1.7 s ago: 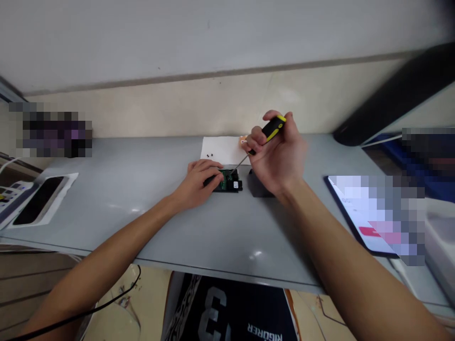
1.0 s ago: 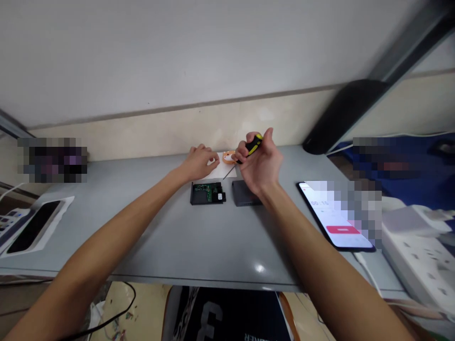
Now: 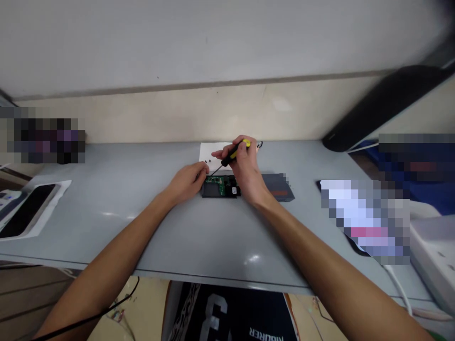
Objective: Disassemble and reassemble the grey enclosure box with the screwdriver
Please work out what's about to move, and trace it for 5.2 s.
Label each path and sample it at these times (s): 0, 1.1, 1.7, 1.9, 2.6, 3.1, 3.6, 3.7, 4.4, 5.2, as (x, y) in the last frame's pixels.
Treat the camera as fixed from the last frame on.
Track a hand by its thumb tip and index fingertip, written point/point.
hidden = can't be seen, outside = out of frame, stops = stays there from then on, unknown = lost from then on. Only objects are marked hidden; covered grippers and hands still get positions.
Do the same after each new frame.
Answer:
black and yellow screwdriver: (232, 155) (219, 149) (221, 149) (223, 150) (224, 149) (224, 151) (230, 149) (231, 149) (221, 154) (228, 151)
right hand: (245, 138)/(236, 144) (233, 118)/(220, 133) (234, 121)/(223, 136) (245, 117)/(223, 138) (246, 117)/(222, 137) (233, 125)/(229, 137) (251, 118)/(234, 133) (252, 117)/(235, 136) (234, 126)/(221, 139) (244, 118)/(229, 137)

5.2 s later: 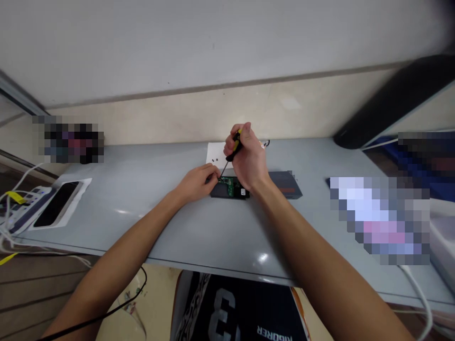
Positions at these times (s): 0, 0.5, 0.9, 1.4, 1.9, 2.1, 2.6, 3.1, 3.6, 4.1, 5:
right hand: (249, 117)/(235, 136) (249, 116)/(232, 134) (248, 116)/(243, 134) (253, 114)/(235, 133) (243, 118)/(237, 134) (249, 117)/(234, 135) (249, 116)/(236, 137) (265, 114)/(237, 141) stops

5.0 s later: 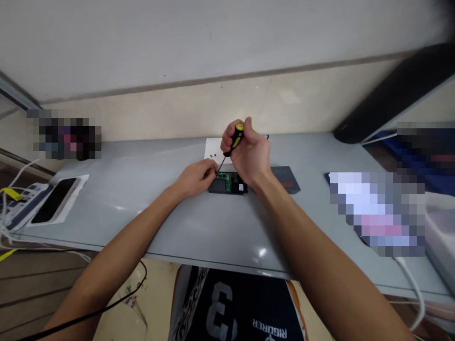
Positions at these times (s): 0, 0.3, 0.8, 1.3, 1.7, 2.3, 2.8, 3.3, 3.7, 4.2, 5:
black and yellow screwdriver: (234, 141) (232, 142) (233, 141) (230, 143) (231, 142) (233, 141) (242, 138) (257, 133) (287, 121) (286, 122) (283, 167)
left hand: (212, 172)/(216, 174) (213, 171)/(218, 173) (213, 171)/(217, 174) (213, 171)/(217, 174) (214, 171)/(218, 174) (213, 171)/(217, 174) (220, 171)/(220, 174) (220, 170)/(218, 173) (229, 153)/(228, 155) (235, 153)/(234, 155) (247, 195)/(253, 174)
right hand: (261, 105)/(235, 135) (259, 105)/(233, 136) (260, 106)/(232, 136) (257, 106)/(230, 137) (259, 107)/(231, 137) (260, 105)/(233, 135) (280, 93)/(250, 128) (269, 101)/(252, 132) (309, 89)/(279, 121) (305, 94)/(275, 124) (269, 162)/(268, 166)

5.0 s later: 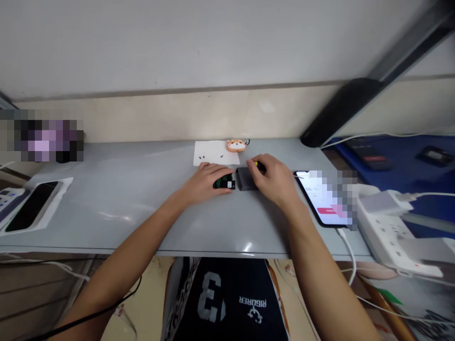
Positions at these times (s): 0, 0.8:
green circuit board: (224, 182) (240, 208)
left hand: (231, 191)/(236, 173) (249, 221)/(251, 198)

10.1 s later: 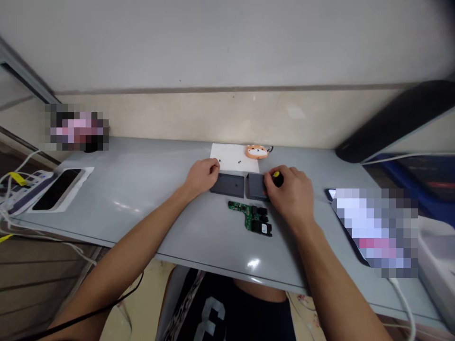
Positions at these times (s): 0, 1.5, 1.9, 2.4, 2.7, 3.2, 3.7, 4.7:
black and yellow screwdriver: (277, 178) (278, 177) (278, 178) (277, 178) (277, 178) (279, 178) (282, 177) (276, 192)
right hand: (270, 175)/(270, 176) (268, 175)/(270, 175) (269, 175)/(270, 176) (270, 175)/(270, 176) (270, 175)/(269, 176) (272, 175)/(271, 177) (275, 175)/(274, 176) (260, 191)/(255, 186)

